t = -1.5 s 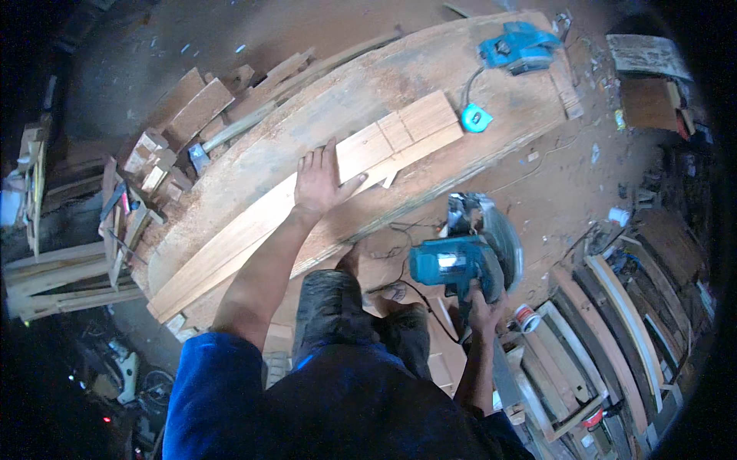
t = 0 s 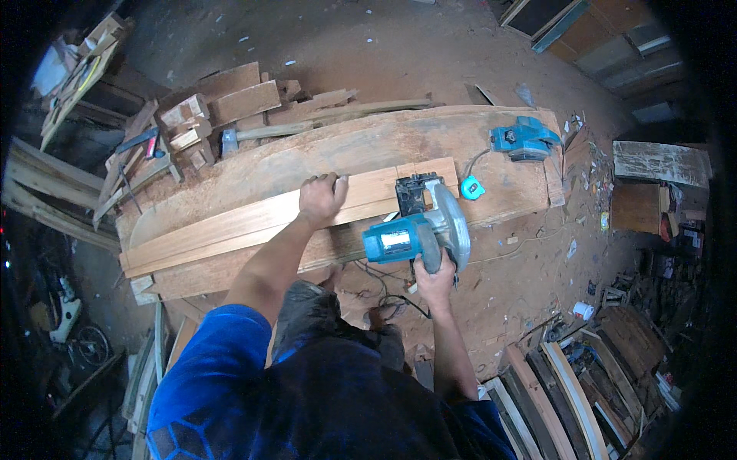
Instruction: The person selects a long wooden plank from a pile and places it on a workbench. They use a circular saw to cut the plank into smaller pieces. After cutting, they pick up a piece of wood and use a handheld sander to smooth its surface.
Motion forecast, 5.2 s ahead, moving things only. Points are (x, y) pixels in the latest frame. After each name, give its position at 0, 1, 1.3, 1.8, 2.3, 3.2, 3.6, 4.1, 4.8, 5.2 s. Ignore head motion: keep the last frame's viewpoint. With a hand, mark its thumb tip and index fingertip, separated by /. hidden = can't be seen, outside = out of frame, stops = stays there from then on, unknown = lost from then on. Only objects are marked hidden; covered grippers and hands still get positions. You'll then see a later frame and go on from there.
teal circular saw: (424, 230) (423, 216) (422, 211) (418, 202) (417, 193) (417, 243) (432, 346) (437, 357) (461, 332) (459, 353)
pair of long pale wooden planks: (294, 214) (290, 225) (290, 224) (291, 224) (290, 228) (308, 195) (295, 203) (295, 203) (295, 203) (287, 214)
short pale wood offcuts: hidden hidden hidden hidden hidden (453, 181) (442, 174) (410, 137) (225, 150) (225, 150)
left hand: (343, 179)/(335, 183) (352, 181)/(345, 183) (350, 180)/(342, 183) (352, 181)/(344, 183) (350, 184)/(344, 184) (339, 178)/(327, 180) (426, 170)/(430, 141) (410, 147)/(391, 118) (268, 188)/(252, 176) (277, 208)/(263, 204)
right hand: (419, 256)/(426, 253) (431, 241)/(432, 240) (432, 234)/(434, 231) (429, 225)/(432, 218) (427, 216)/(431, 208) (401, 271)/(413, 258) (413, 368)/(432, 353) (437, 373)/(447, 363) (466, 350)/(478, 338) (465, 369)/(472, 363)

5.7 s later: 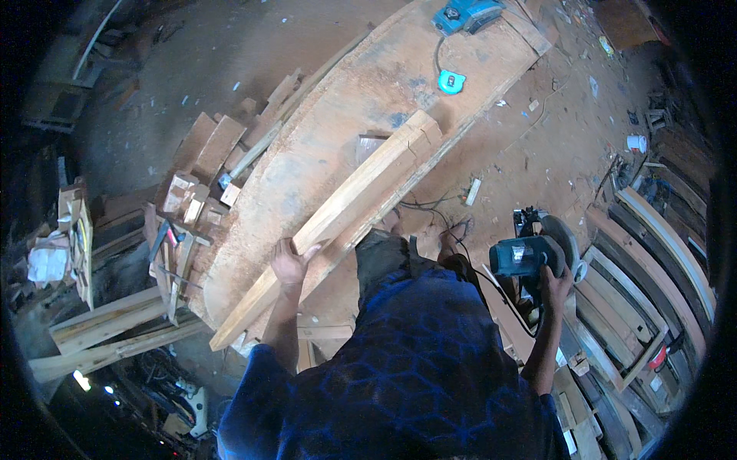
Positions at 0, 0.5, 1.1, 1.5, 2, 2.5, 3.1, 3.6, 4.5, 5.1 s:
teal circular saw: (537, 253) (541, 251) (545, 233) (556, 238) (560, 235) (559, 235) (537, 264) (531, 268) (541, 273) (560, 260)
pair of long pale wooden planks: (328, 224) (334, 234) (143, 400) (269, 316) (340, 215) (371, 203) (372, 181) (372, 181) (452, 153) (446, 117)
small greyish wooden block: (371, 148) (371, 148) (371, 148) (371, 148) (371, 148) (371, 148) (346, 143) (213, 161) (241, 162) hidden
left hand: (319, 246)/(292, 245) (313, 260)/(289, 258) (156, 421)/(127, 372) (184, 423)/(169, 383) (285, 270)/(302, 251) (381, 196)/(385, 200) (357, 153)/(332, 135) (262, 148)/(233, 152) (389, 198)/(378, 156) (374, 195)/(358, 172)
right hand: (546, 265)/(551, 256) (553, 265)/(557, 253) (557, 246)/(559, 232) (567, 250)/(567, 238) (571, 246)/(572, 240) (575, 249)/(575, 249) (549, 277)/(558, 271) (543, 281)/(550, 277) (544, 290)/(551, 279) (578, 267)/(572, 261)

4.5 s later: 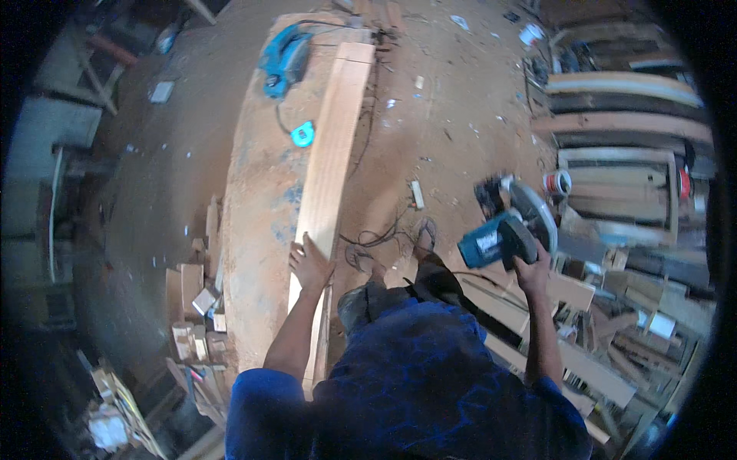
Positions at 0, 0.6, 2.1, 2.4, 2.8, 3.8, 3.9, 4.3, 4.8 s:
teal circular saw: (507, 230) (522, 203) (510, 171) stops
pair of long pale wooden planks: (321, 213) (323, 170) (307, 212) stops
left hand: (334, 259)/(302, 233) (320, 266)/(296, 255) (514, 46)/(509, 55) outside outside outside outside outside outside
right hand: (514, 247)/(516, 232) (544, 195)/(535, 193) (544, 36)/(539, 22) (554, 116)/(554, 120) (544, 110)/(542, 113) (514, 28)/(513, 30) (510, 22)/(508, 24) (529, 4)/(529, 6) (553, 25)/(550, 27)

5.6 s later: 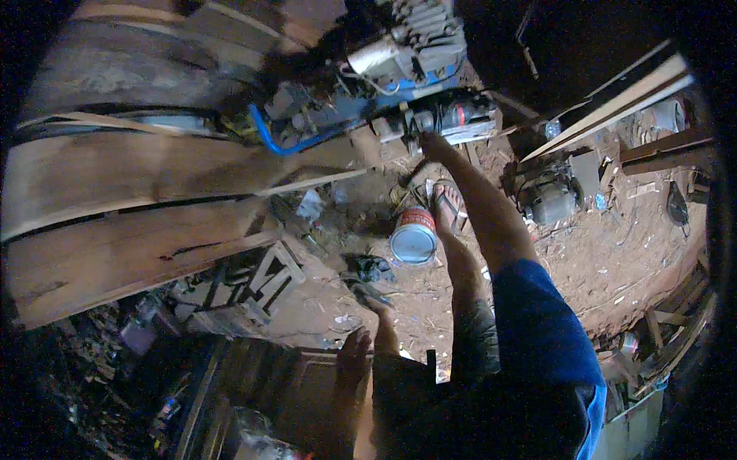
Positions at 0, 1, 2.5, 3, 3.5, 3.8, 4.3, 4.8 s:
black and red trim router with wooden guide: (438, 120) outside hidden hidden hidden hidden hidden hidden
left hand: (363, 340)/(364, 331) outside (679, 368)/(680, 357) unknown
right hand: (413, 143)/(418, 145) outside/(488, 458) unknown

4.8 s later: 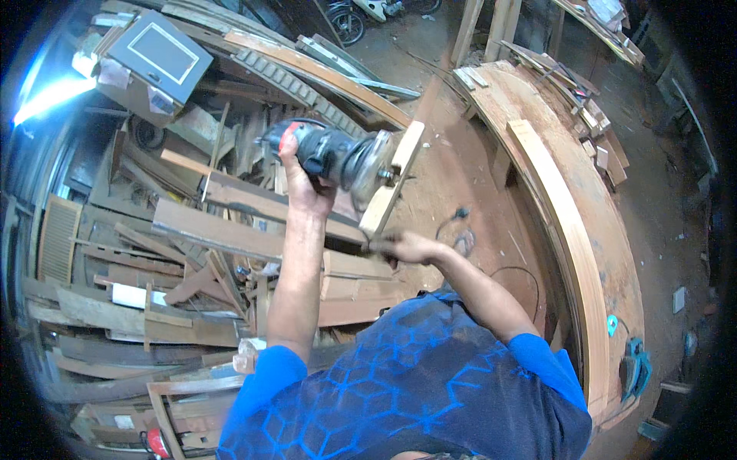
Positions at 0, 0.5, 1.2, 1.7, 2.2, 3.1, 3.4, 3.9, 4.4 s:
black and red trim router with wooden guide: (334, 158) (383, 85) (408, 29) (429, 36) (430, 19) (459, 42) (475, 71) (498, 139) (582, 220)
left hand: (286, 137)/(317, 129) (396, 98)/(376, 85) (414, 40)/(405, 36) (432, 39)/(440, 51) (430, 27)/(447, 32) (463, 37)/(475, 59) (465, 86)/(476, 80) (476, 148)/(501, 147) (567, 207)/(582, 228)
right hand: (373, 245)/(374, 254) (450, 166)/(440, 164) (452, 109)/(453, 104) (469, 75)/(459, 75) (457, 72)/(451, 75) (467, 125)/(466, 125) (506, 181)/(501, 184) (379, 309)/(374, 314) (424, 315)/(420, 315)

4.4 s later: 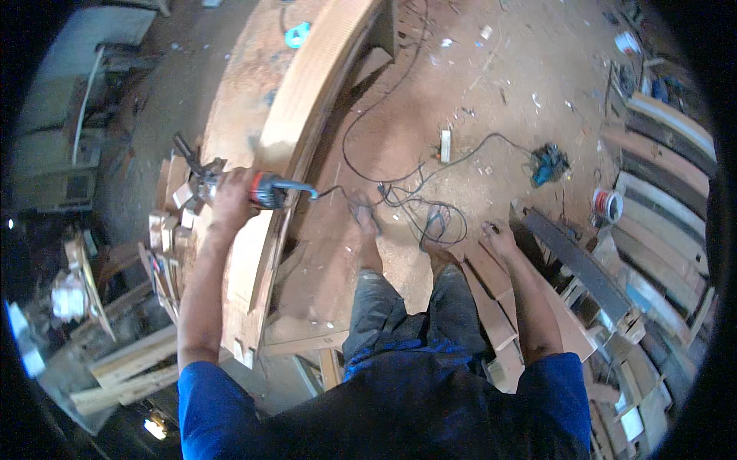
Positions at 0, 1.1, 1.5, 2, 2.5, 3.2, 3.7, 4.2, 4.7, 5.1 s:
black and red trim router with wooden guide: (248, 189) (245, 174) (245, 174) (245, 174) (245, 174) (245, 174) (245, 174) (245, 174) (245, 174) (252, 165)
white power strip: (446, 145) (446, 145) (446, 145) (467, 153) (443, 124) (451, 138) (462, 146) (467, 145) (511, 167) (511, 167)
left hand: (255, 207)/(256, 171) (388, 277)/(382, 270) (424, 236)/(418, 231) (465, 123)/(466, 131) (458, 137)/(440, 121) (458, 132)/(462, 140) (471, 141)/(473, 143) (480, 148)/(482, 146) (388, 204)/(382, 215) (268, 176)/(256, 142)
right hand: (485, 223)/(486, 225) (407, 198)/(411, 196) (445, 155)/(454, 157) (478, 166)/(468, 166) (497, 193)/(490, 194) (501, 158)/(503, 156) (492, 144)/(495, 146) (490, 146)/(491, 144) (543, 199)/(543, 192) (427, 253)/(429, 248)

